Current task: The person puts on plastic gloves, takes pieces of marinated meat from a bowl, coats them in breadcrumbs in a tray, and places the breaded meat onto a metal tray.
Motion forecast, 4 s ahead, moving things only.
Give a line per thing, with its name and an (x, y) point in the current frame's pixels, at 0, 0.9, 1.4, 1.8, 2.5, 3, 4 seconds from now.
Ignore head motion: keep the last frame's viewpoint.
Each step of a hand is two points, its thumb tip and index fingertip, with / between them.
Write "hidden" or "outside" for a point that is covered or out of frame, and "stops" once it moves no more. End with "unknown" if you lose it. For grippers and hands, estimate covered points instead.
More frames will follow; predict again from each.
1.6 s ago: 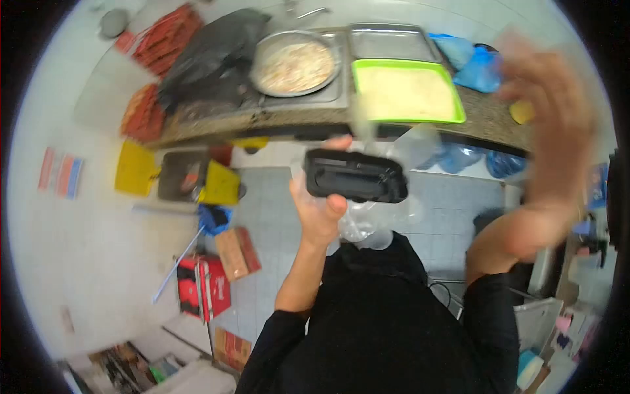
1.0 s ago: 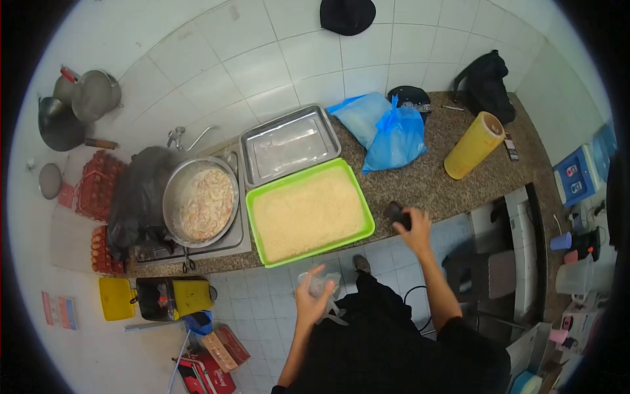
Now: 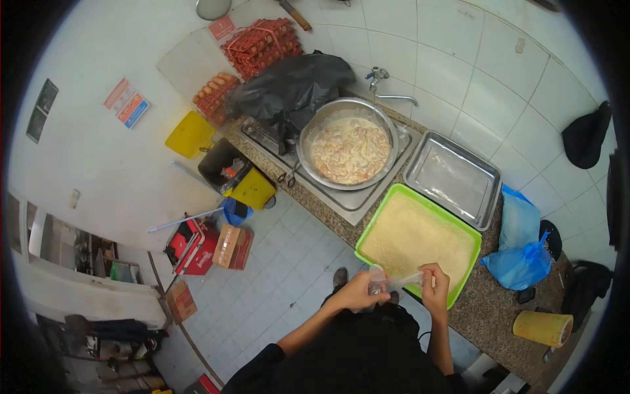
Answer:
left hand: (389, 298)/(387, 284) (365, 250)/(363, 251) (367, 272)/(367, 270) (365, 261)/(364, 259) (392, 279)/(388, 278) (399, 270)/(402, 264) (385, 276)/(388, 270)
right hand: (423, 272)/(418, 273) (366, 268)/(375, 265) (371, 275)/(373, 273) (390, 267)/(393, 267) (404, 281)/(404, 280) (407, 289)/(411, 273) (416, 245)/(398, 233)

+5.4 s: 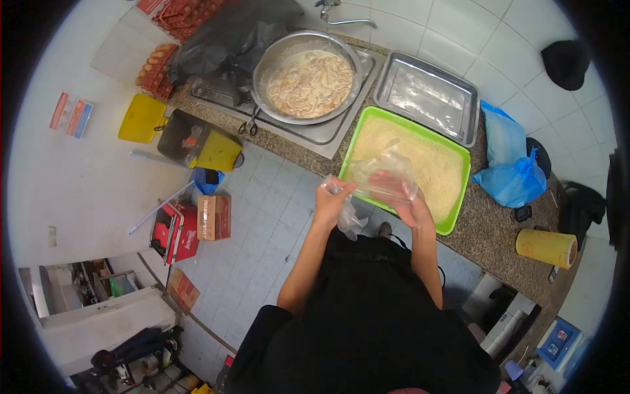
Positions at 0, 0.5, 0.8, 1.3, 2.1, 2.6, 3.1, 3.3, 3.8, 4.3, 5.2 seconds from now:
left hand: (354, 183)/(346, 189) (393, 205)/(380, 193) (388, 201)/(386, 199) (387, 198)/(381, 196) (391, 207)/(385, 209) (391, 212)/(385, 217) (392, 203)/(382, 198) (413, 220)/(409, 216) (499, 287)/(498, 285) (509, 300)/(509, 296) (517, 281)/(512, 280)
right hand: (408, 178)/(380, 174) (395, 164)/(376, 150) (400, 150)/(369, 141) (407, 147)/(378, 131) (406, 156)/(375, 138) (394, 150)/(364, 137) (380, 155)/(378, 136) (399, 155)/(398, 145) (517, 238)/(509, 220) (522, 257)/(516, 240) (550, 282)/(554, 270)

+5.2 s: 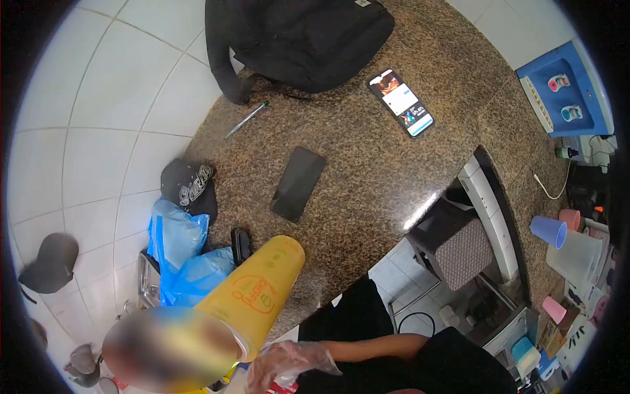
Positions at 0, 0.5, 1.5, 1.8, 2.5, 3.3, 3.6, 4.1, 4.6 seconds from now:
left hand: (288, 357)/(289, 355) (293, 356)/(294, 360) (298, 326)/(292, 315) (301, 331)/(292, 327) (243, 374)/(247, 375) outside/(240, 390) (249, 393)/(250, 390) (237, 384)/(242, 386) (246, 390)/(246, 390)
right hand: (297, 351)/(251, 370) (298, 390)/outside (303, 341)/(312, 333) (311, 333)/(324, 328) (258, 390)/(244, 368) outside outside/(238, 393) outside outside/(246, 390)

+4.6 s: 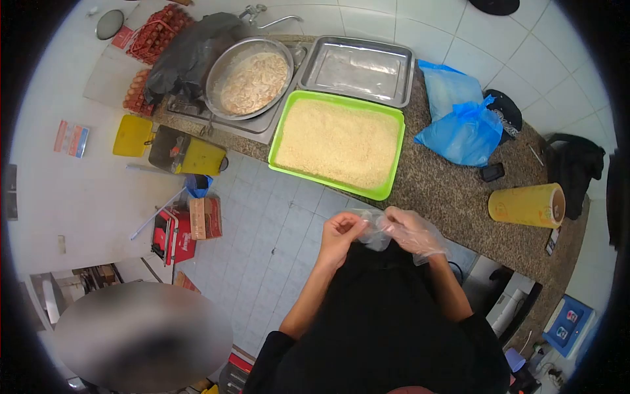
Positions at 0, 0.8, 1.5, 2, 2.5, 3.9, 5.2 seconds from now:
left hand: (364, 225)/(362, 224) (363, 235)/(358, 227) (273, 218)/(280, 193) (255, 197)/(268, 167) (281, 198)/(286, 168) (295, 182)/(312, 157) (311, 181)/(322, 169)
right hand: (384, 223)/(389, 227) (355, 218)/(361, 221) (309, 215)/(318, 215) (308, 224)/(315, 222) (330, 184)/(336, 193) (339, 208)/(340, 207) (318, 223)/(323, 199)

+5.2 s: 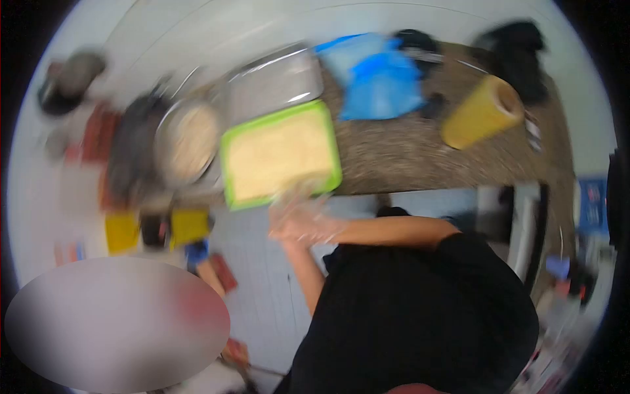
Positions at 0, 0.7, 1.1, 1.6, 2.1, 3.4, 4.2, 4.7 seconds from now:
green tray of breadcrumbs: (281, 155) (281, 155) (281, 155) (281, 155) (281, 155) (281, 155) (280, 155) (253, 156)
left hand: (266, 203)/(274, 187) (242, 189)/(249, 169) (258, 168)/(265, 153) (236, 175)/(243, 146) (223, 174)/(219, 148) (160, 174)/(182, 158) (225, 162)/(227, 164) (212, 160)/(214, 161)
right hand: (282, 235)/(278, 213) (297, 210)/(290, 198) (290, 189)/(274, 185) (290, 200)/(286, 198) (303, 167)/(286, 150) (182, 202)/(178, 199) (316, 145)/(341, 147) (296, 88)/(310, 86)

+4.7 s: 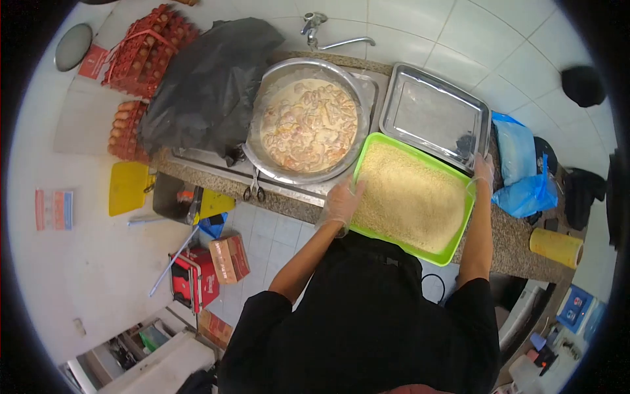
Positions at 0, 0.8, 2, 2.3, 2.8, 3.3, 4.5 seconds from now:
rectangular metal tray: (435, 116) (419, 107) stops
piece of marinated meat: hidden (335, 139) (377, 173) stops
piece of marinated meat: hidden hidden hidden (295, 137) (307, 140) (304, 176) (304, 176)
left hand: (364, 182)/(353, 177) (292, 194)/(292, 194) (299, 190)/(298, 188) stops
right hand: (478, 153)/(481, 154) (329, 141)/(333, 131) (320, 159)/(318, 147) (315, 146)/(312, 140) (329, 143)/(332, 135) (393, 155)/(398, 142) (314, 153)/(310, 148)

